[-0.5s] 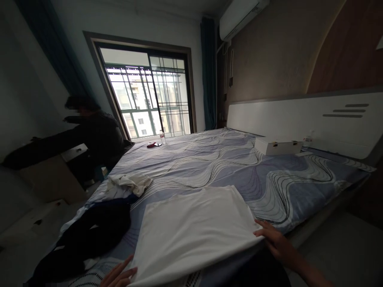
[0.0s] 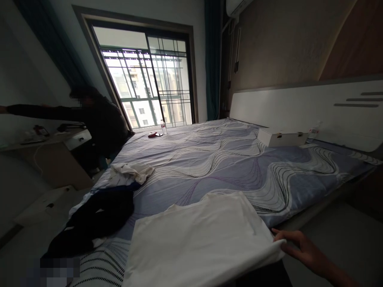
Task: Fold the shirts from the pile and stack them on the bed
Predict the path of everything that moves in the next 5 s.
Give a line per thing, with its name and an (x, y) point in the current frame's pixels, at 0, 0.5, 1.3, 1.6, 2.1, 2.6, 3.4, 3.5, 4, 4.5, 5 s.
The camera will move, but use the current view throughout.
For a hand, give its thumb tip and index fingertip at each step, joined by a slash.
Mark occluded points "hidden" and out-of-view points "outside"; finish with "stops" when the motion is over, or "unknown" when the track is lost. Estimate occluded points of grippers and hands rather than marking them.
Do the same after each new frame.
plain white shirt: (200, 242) (193, 229) (193, 224) (194, 224) (192, 222) (192, 225) (204, 216) (203, 210) (221, 212) (212, 215) (184, 232)
right hand: (278, 245)/(275, 245) (235, 192)/(240, 199) (226, 192)/(226, 184) (191, 219)/(191, 204) (228, 199)/(229, 190) (143, 273)/(148, 237) (178, 209)/(175, 210) (200, 202)/(197, 204) (236, 209)/(239, 206) (227, 214)/(228, 208) (205, 221)/(205, 216)

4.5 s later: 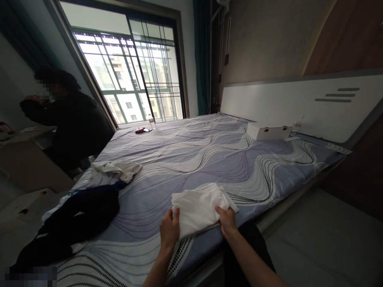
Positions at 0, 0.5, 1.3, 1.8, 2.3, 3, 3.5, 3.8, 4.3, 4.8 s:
plain white shirt: (200, 208) (172, 227) (179, 221) (174, 227) (174, 228) (178, 223) (177, 225) (176, 222) (177, 216) (236, 178)
left hand: (176, 208)/(177, 215) (129, 246)/(130, 252) (165, 226)/(169, 217) (154, 221)/(153, 210) (155, 222)/(151, 212) (179, 220)/(176, 203) (166, 229)/(157, 216) (151, 232)/(141, 234) (155, 218)/(152, 220) (216, 171)/(213, 163)
right hand: (215, 206)/(216, 200) (193, 215)/(193, 210) (171, 224)/(168, 208) (176, 207)/(177, 196) (179, 210)/(179, 198) (176, 215)/(174, 202) (186, 204)/(196, 190) (193, 208)/(200, 203) (197, 203)/(197, 200) (243, 180)/(243, 183)

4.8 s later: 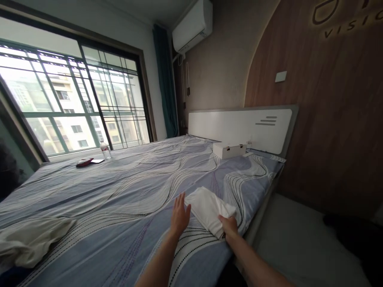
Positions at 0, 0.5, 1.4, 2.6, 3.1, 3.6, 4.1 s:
plain white shirt: (209, 210) (210, 210) (209, 212) (210, 202) stops
left hand: (186, 208)/(183, 197) (202, 226)/(202, 214) (204, 227)/(204, 216) (207, 231)/(210, 219) (193, 231)/(191, 219) outside/(130, 271) outside
right hand: (217, 211)/(217, 213) (211, 213)/(210, 207) (216, 206)/(219, 196) (197, 203)/(198, 194) (217, 208)/(218, 196) outside/(130, 270) outside

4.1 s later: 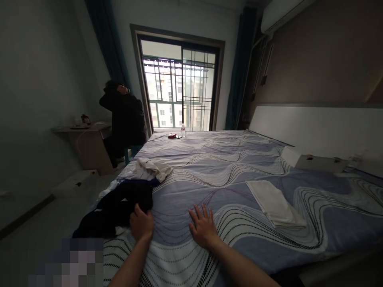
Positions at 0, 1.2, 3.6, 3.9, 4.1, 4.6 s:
white T-shirt with dark print: (154, 169) hidden (209, 245) (210, 265) (206, 264) (200, 272)
right hand: (189, 224)/(189, 211) (191, 224)/(189, 209) (228, 274)/(216, 267) (236, 250)/(229, 245) (228, 232)/(231, 223) (256, 232)/(253, 221)

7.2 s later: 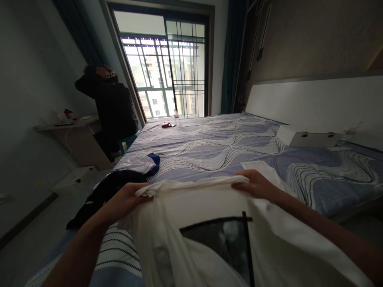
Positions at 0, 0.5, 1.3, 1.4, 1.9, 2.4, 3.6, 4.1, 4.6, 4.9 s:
white T-shirt with dark print: (209, 239) (205, 224) (199, 196) (197, 193) (196, 192) (193, 183) (212, 220) (206, 223) (203, 213) (203, 205)
right hand: (234, 187)/(243, 190) (226, 189)/(228, 191) (219, 160)/(219, 159) (217, 156)/(217, 155) (215, 154)/(218, 153) (204, 198)/(206, 181) (308, 252)/(295, 243) (281, 257)/(266, 244) (204, 191)/(206, 181) (222, 169)/(226, 166)

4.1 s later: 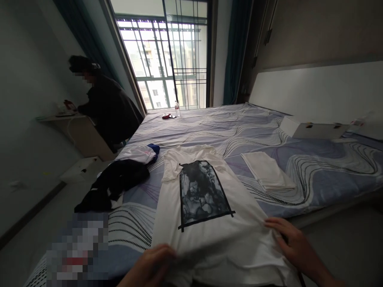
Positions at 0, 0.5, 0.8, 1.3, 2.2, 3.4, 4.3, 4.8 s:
white T-shirt with dark print: (205, 209) (202, 201) (202, 193) (201, 192) (197, 182) (198, 188) (199, 193) (199, 189)
left hand: (178, 251)/(186, 248) (192, 181)/(189, 172) (169, 167)/(163, 163) (179, 152)/(179, 150) (173, 144)/(172, 144) (186, 161)/(184, 157) unknown
right hand: (275, 241)/(262, 229) (204, 181)/(206, 171) (222, 160)/(226, 157) (212, 152)/(212, 149) (209, 140)/(210, 141) (217, 152)/(219, 148) (236, 150)/(237, 150) (235, 144)/(237, 143)

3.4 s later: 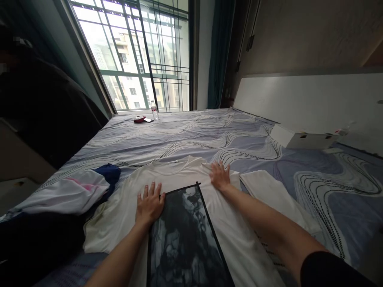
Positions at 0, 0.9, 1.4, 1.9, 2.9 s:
right hand: (208, 174)/(209, 167) (232, 169)/(233, 169) (229, 160)/(232, 159) (231, 167)/(235, 169) (224, 201)/(212, 185)

